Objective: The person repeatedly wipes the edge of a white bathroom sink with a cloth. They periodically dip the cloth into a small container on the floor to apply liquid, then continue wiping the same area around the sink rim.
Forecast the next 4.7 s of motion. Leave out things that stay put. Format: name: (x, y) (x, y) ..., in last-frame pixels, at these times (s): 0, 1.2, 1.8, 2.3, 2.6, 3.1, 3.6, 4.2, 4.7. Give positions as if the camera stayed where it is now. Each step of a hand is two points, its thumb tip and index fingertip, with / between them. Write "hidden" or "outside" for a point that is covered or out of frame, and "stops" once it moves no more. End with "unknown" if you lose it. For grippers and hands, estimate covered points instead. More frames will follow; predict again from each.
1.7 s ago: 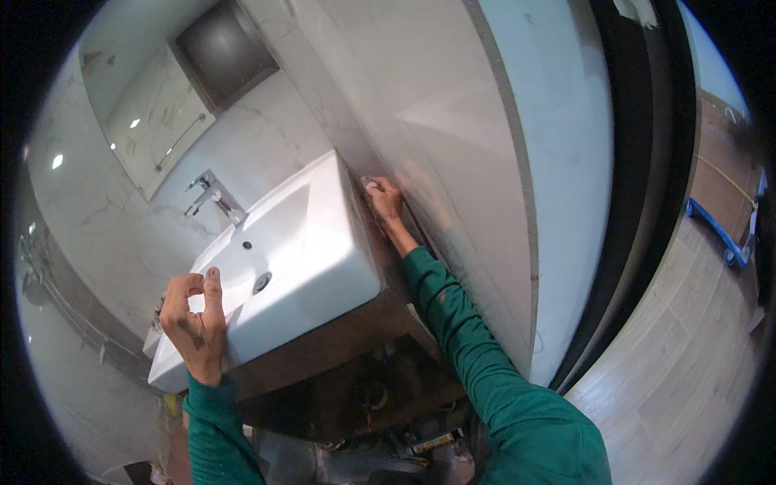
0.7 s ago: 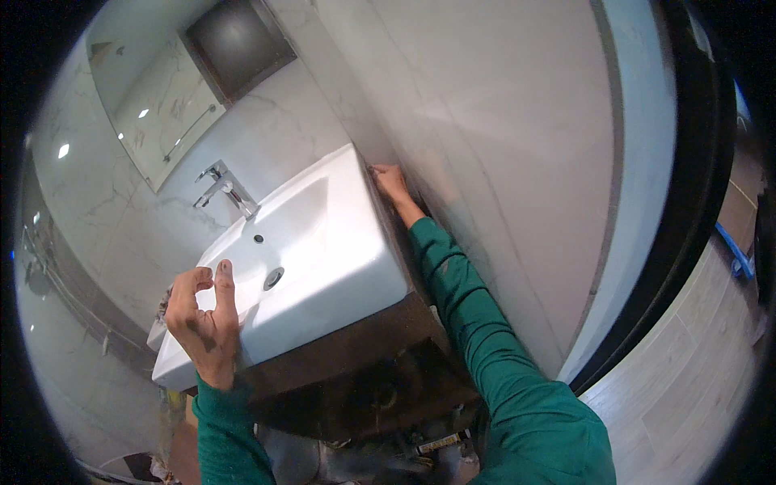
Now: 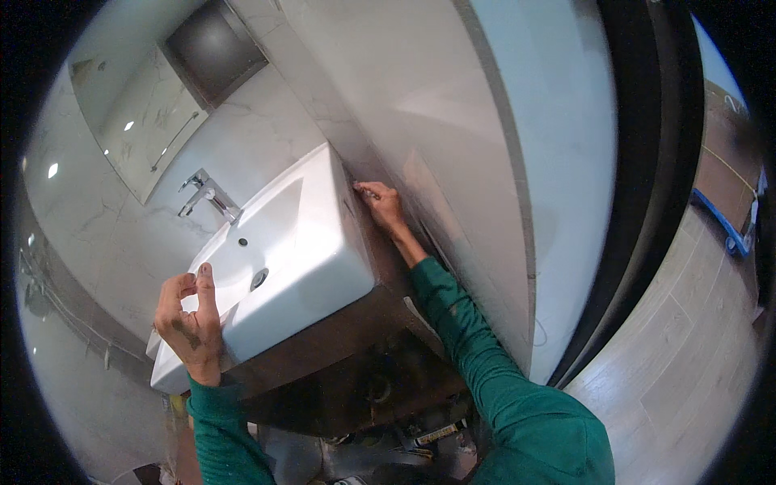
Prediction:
stained white cloth: (365, 194) (378, 208) (357, 180) (357, 181) (360, 191) (379, 214) (354, 182) (357, 185) hidden
right hand: (363, 192)/(358, 185) (371, 203)/(365, 197) (356, 183)/(352, 176) (358, 179)/(351, 170) (365, 192)/(358, 183) (379, 209)/(370, 196) (356, 181)/(348, 173) (360, 184)/(351, 174) (362, 192)/(354, 191)

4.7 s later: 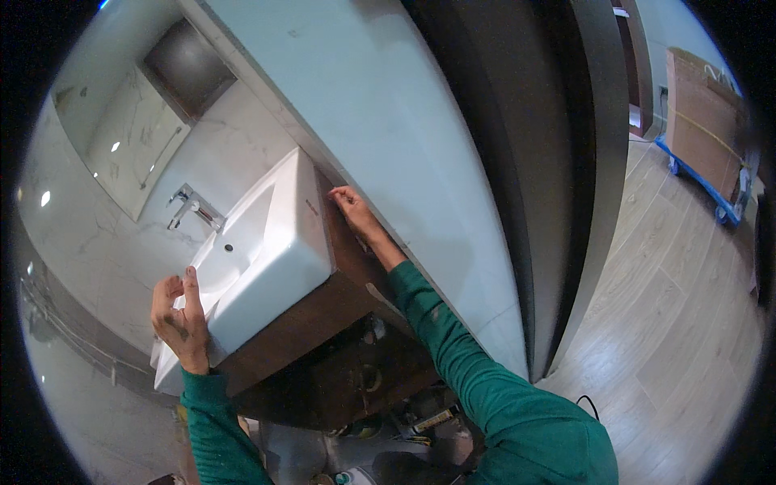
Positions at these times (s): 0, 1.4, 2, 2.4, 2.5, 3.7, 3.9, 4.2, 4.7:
stained white cloth: hidden hidden hidden hidden hidden hidden (346, 212) (332, 192) hidden
right hand: (336, 191)/(329, 191) (333, 194)/(329, 192) (330, 181)/(326, 178) (335, 188)/(330, 187) (336, 187)/(331, 186) (335, 190)/(328, 184) (345, 210)/(337, 201) (335, 189)/(328, 183) (334, 183)/(328, 180)

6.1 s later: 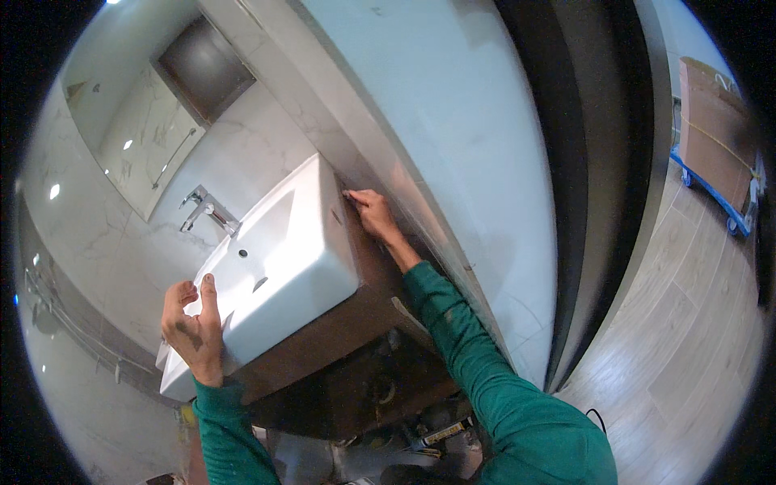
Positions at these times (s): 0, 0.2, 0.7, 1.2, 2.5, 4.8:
stained white cloth: (349, 196) (347, 192) (345, 192) hidden (383, 244) (426, 483)
left hand: (204, 277)/(192, 285) (205, 277)/(192, 286) (204, 277)/(193, 285) (204, 276)/(192, 284) (204, 273)/(191, 282) (225, 270)/(216, 252)
right hand: (358, 199)/(348, 189) (355, 194)/(344, 186) (355, 193)/(343, 186) (355, 195)/(342, 187) (387, 237)/(370, 225) (406, 459)/(404, 460)

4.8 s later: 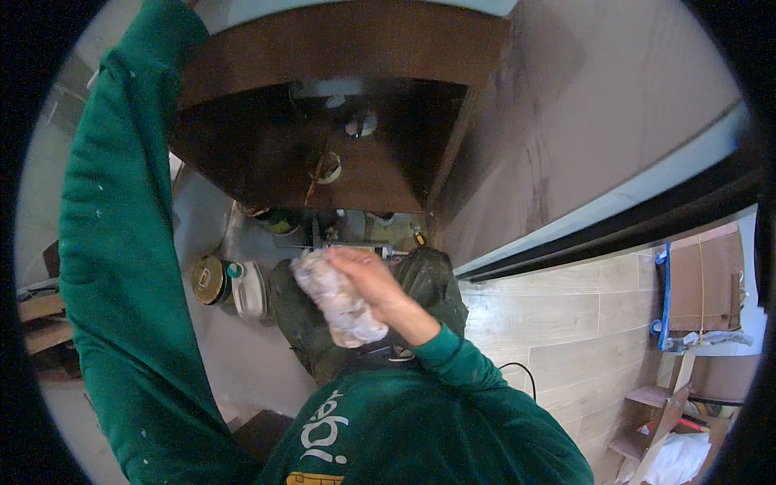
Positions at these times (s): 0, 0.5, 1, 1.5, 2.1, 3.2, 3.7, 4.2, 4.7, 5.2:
stained white cloth: (337, 298) (321, 267) (390, 276) (409, 268) (445, 227) outside outside outside outside outside
right hand: (331, 257)/(324, 257) (319, 277)/(313, 262) (377, 257)/(374, 230) (427, 223)/(400, 195) (444, 215)/(452, 179) outside outside outside outside outside

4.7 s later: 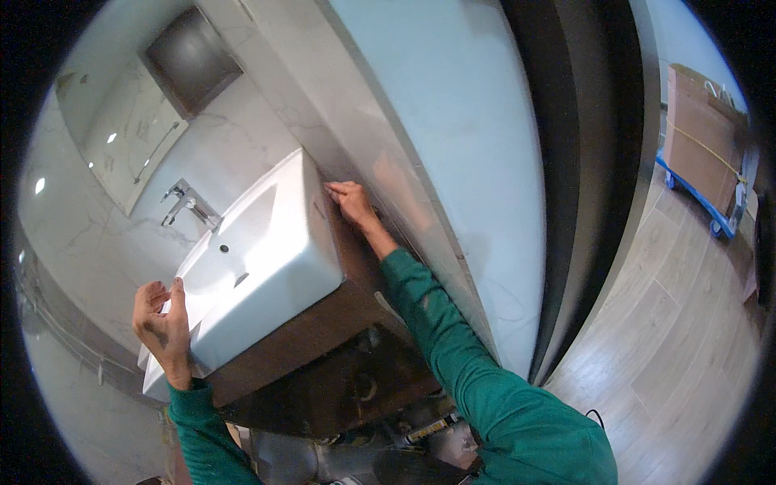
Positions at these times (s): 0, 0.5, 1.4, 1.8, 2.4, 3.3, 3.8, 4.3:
stained white cloth: (333, 194) (332, 191) (333, 200) (339, 213) (339, 220) (345, 246) (338, 233) (350, 234)
right hand: (331, 192)/(326, 183) (333, 190)/(326, 182) (332, 195)/(326, 191) (338, 207)/(331, 204) (342, 218)/(333, 216) (353, 248)/(342, 243) (348, 235)/(334, 230) (357, 234)/(346, 227)

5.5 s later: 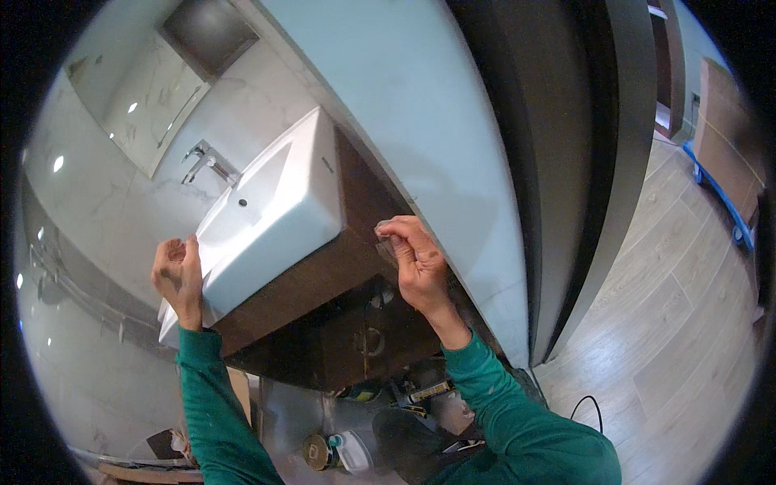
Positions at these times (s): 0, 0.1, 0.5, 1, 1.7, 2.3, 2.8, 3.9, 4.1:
stained white cloth: (386, 246) (386, 243) (362, 224) (422, 389) (422, 375) (436, 354) (398, 244) (403, 257) (416, 301)
left hand: (188, 237)/(179, 242) (188, 236)/(179, 241) (189, 236)/(179, 242) (174, 251)/(156, 247) (390, 373)/(362, 360) (414, 362)/(406, 350) (214, 206)/(202, 209) (223, 212)/(207, 215) (222, 211)/(206, 213)
right hand: (394, 236)/(387, 233) (394, 234)/(388, 229) (370, 223)/(364, 216) (433, 321)/(417, 312) (436, 359)/(427, 349) (431, 326)/(432, 314) (399, 215)/(384, 195) (390, 214)/(372, 194) (410, 262)/(392, 246)

